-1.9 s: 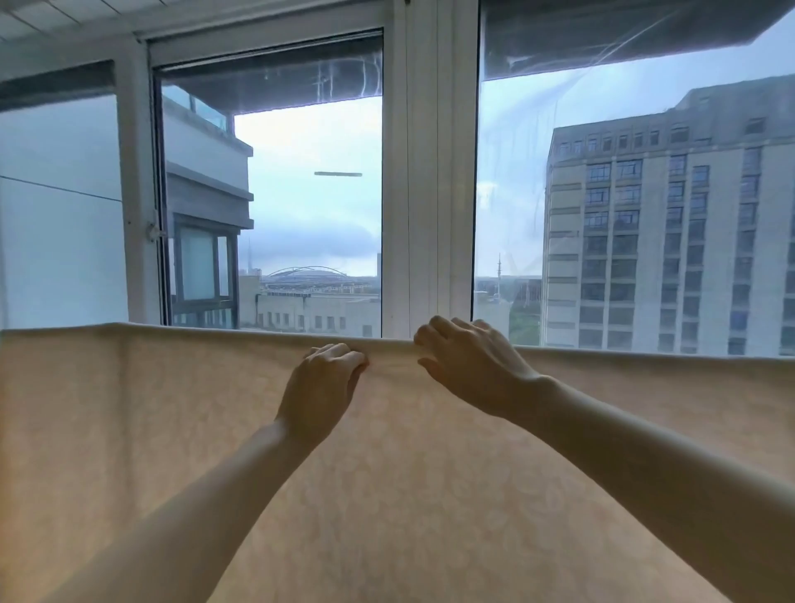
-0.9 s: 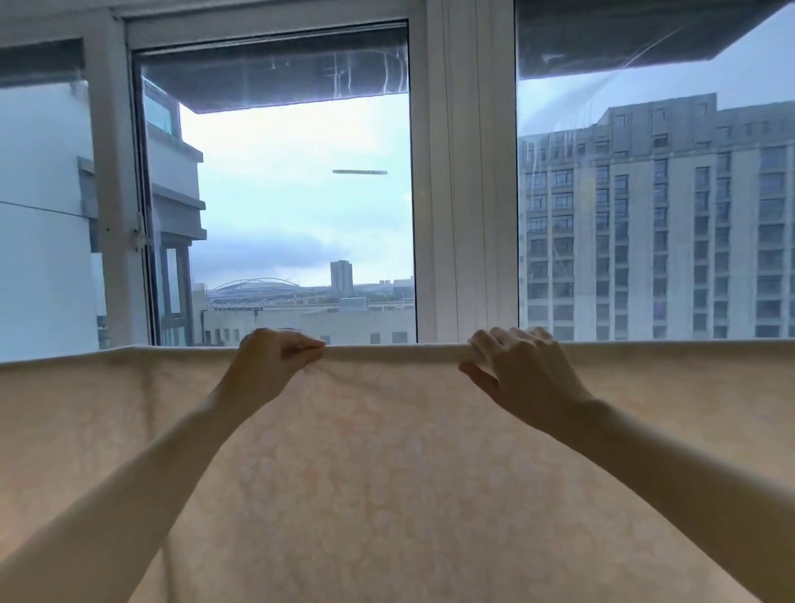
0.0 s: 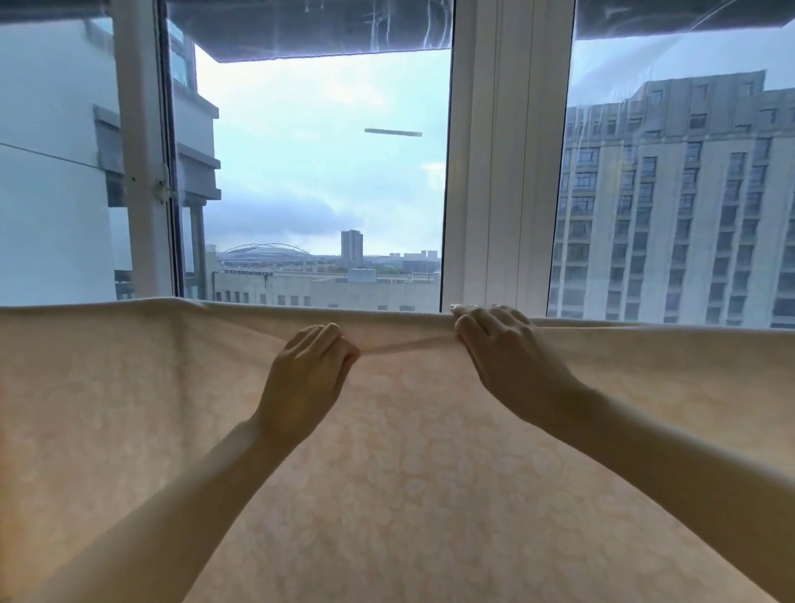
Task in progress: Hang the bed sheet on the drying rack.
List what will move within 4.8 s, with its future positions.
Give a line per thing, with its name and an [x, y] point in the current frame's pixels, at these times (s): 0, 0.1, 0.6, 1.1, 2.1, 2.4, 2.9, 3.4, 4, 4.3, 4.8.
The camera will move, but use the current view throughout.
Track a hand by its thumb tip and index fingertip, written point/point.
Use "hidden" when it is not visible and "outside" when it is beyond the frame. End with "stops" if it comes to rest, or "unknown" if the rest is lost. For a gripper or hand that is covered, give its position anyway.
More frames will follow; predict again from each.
peach patterned bed sheet: [472, 479] [467, 482] [413, 451] [409, 449] [321, 428] [254, 433] [203, 440] [161, 441] [138, 443] [148, 423] [147, 427]
left hand: [356, 355]/[348, 359] [358, 367]/[354, 364] [358, 334]/[352, 337] [252, 308]/[260, 297] [224, 332]/[228, 333] [201, 342]/[209, 344] [87, 311]/[102, 302] [42, 318]/[48, 321] [52, 350]/[56, 350] [59, 330]/[62, 328] outside
right hand: [466, 335]/[461, 322] [468, 345]/[462, 329] [397, 332]/[377, 309] [394, 332]/[371, 304] [263, 324]/[266, 303] [248, 308]/[213, 289] [225, 323]/[225, 301] [127, 306]/[141, 301] [117, 337]/[111, 313] [124, 297]/[112, 293] [137, 338]/[122, 345]

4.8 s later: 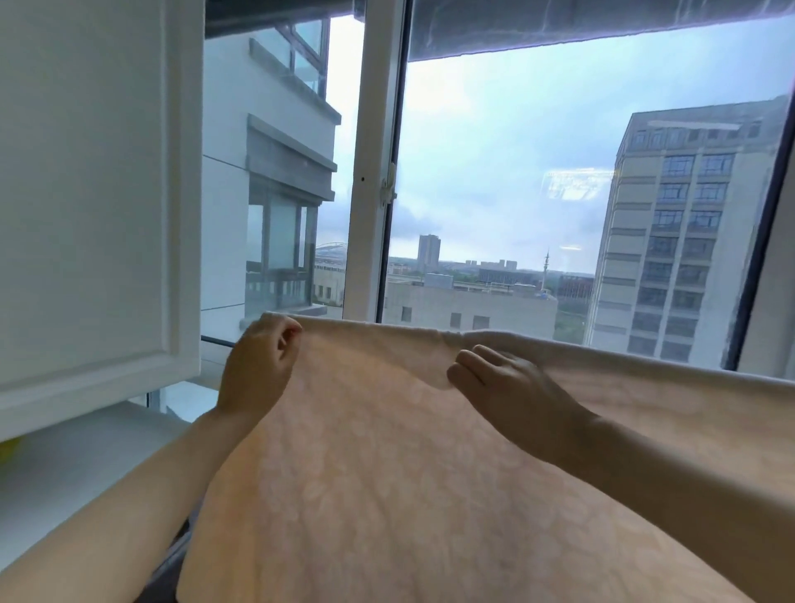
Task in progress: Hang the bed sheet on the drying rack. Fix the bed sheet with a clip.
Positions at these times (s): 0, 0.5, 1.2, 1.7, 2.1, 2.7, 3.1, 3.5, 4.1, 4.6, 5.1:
peach patterned bed sheet: [497, 504] [494, 506] [490, 522] [505, 527] [503, 522] [492, 523] [488, 496] [482, 484] [462, 483] [277, 538] [277, 538]
left hand: [297, 334]/[297, 332] [285, 322]/[297, 328] [257, 329]/[258, 327] [254, 300]/[262, 298] [272, 309]/[274, 306] [264, 329]/[269, 324] [248, 308]/[253, 306] [280, 332]/[282, 339] [262, 386]/[261, 381] [82, 512]/[87, 506] outside
right hand: [471, 378]/[468, 389] [479, 354]/[465, 366] [478, 365]/[466, 367] [503, 346]/[485, 352] [497, 374]/[480, 370] [397, 320]/[404, 322] [405, 287]/[413, 292] [401, 306]/[412, 322] [329, 336]/[322, 311] [210, 418]/[203, 402] outside

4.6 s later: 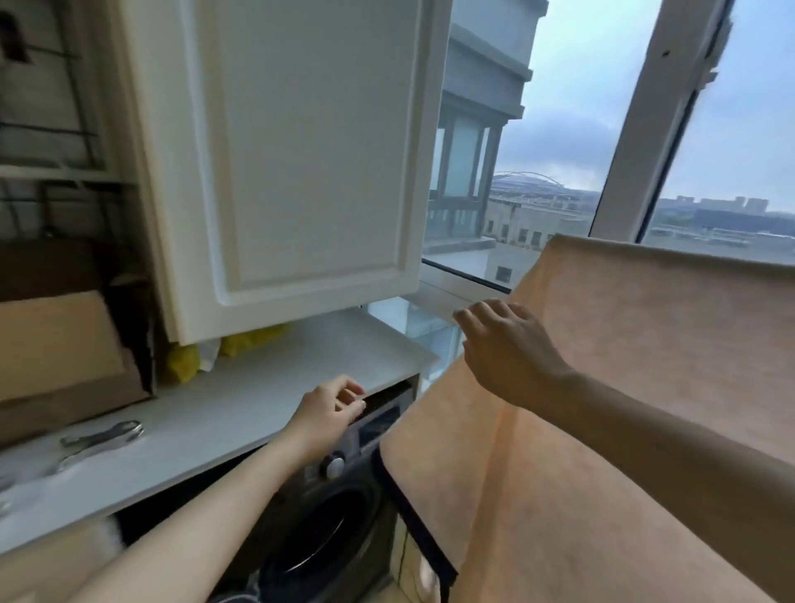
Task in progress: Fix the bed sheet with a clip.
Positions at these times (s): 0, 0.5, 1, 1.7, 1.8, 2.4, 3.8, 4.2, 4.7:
metal clip: [5, 495] [5, 495] [5, 495] outside outside outside outside outside outside
metal clip: [99, 443] [99, 443] [99, 443] [85, 447] [89, 448] [67, 457] outside outside outside
left hand: [363, 398]/[365, 394] [116, 526]/[123, 523] outside outside outside outside outside/[256, 574] outside outside
right hand: [473, 343]/[466, 326] [274, 451]/[275, 435] [84, 497]/[92, 470] [69, 468]/[70, 427] [71, 471]/[76, 437] [59, 472]/[67, 433] outside outside outside

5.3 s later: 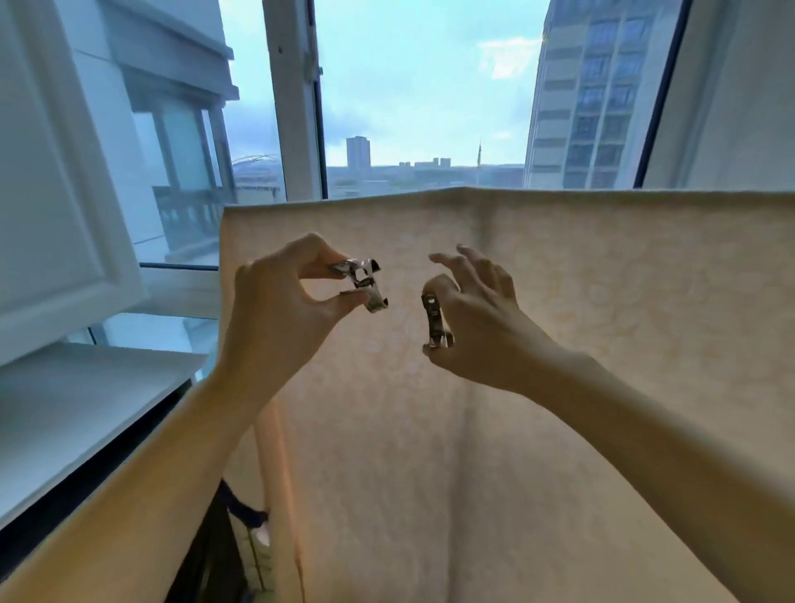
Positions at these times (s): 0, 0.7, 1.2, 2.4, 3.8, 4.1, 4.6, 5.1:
metal clip: [364, 281] [332, 184] [339, 180] [337, 181] hidden hidden hidden hidden
metal clip: [435, 321] [437, 251] [444, 258] [584, 250] outside outside outside outside
left hand: [380, 295]/[351, 264] [340, 192]/[326, 168] [341, 188]/[339, 146] [510, 207]/[526, 182] outside outside outside outside
right hand: [424, 345]/[430, 296] [421, 258]/[437, 218] [427, 265]/[444, 225] [563, 269]/[577, 220] outside outside outside outside

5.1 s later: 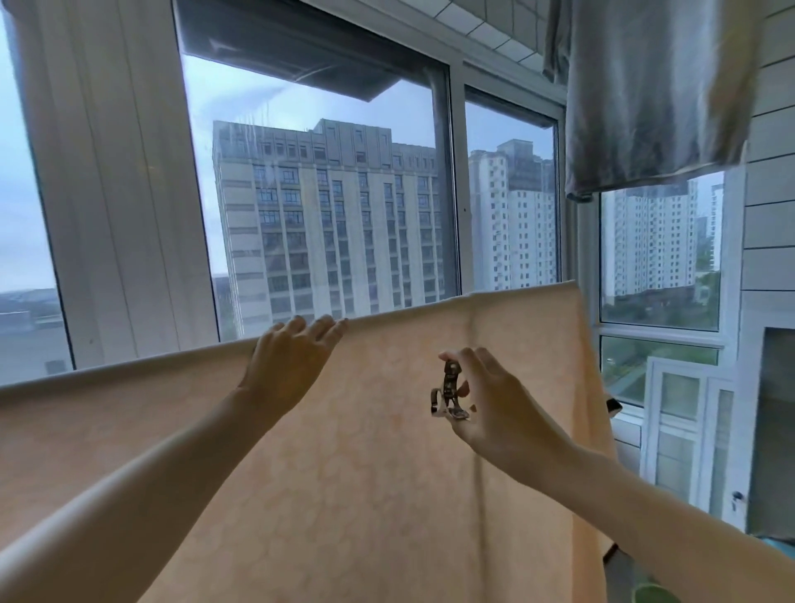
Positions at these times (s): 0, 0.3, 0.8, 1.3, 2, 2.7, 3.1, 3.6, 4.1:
metal clip: [448, 390] [492, 378] [510, 331] [532, 308] [564, 284] [547, 272] [535, 283] [529, 281] [532, 263]
left hand: [309, 349]/[336, 319] [345, 341]/[373, 314] [410, 328]/[433, 305] [457, 320]/[474, 296] [496, 296]/[495, 297] [506, 295]/[499, 292] [507, 293]/[501, 293] [497, 293]/[496, 291] [450, 303]/[441, 307]
right hand: [443, 412]/[437, 355] [485, 401]/[485, 350] [503, 349]/[505, 305] [526, 326]/[530, 287] [556, 301]/[554, 261] [546, 278]/[538, 243] [531, 287]/[524, 265] [533, 282]/[519, 250] [490, 282]/[477, 257]

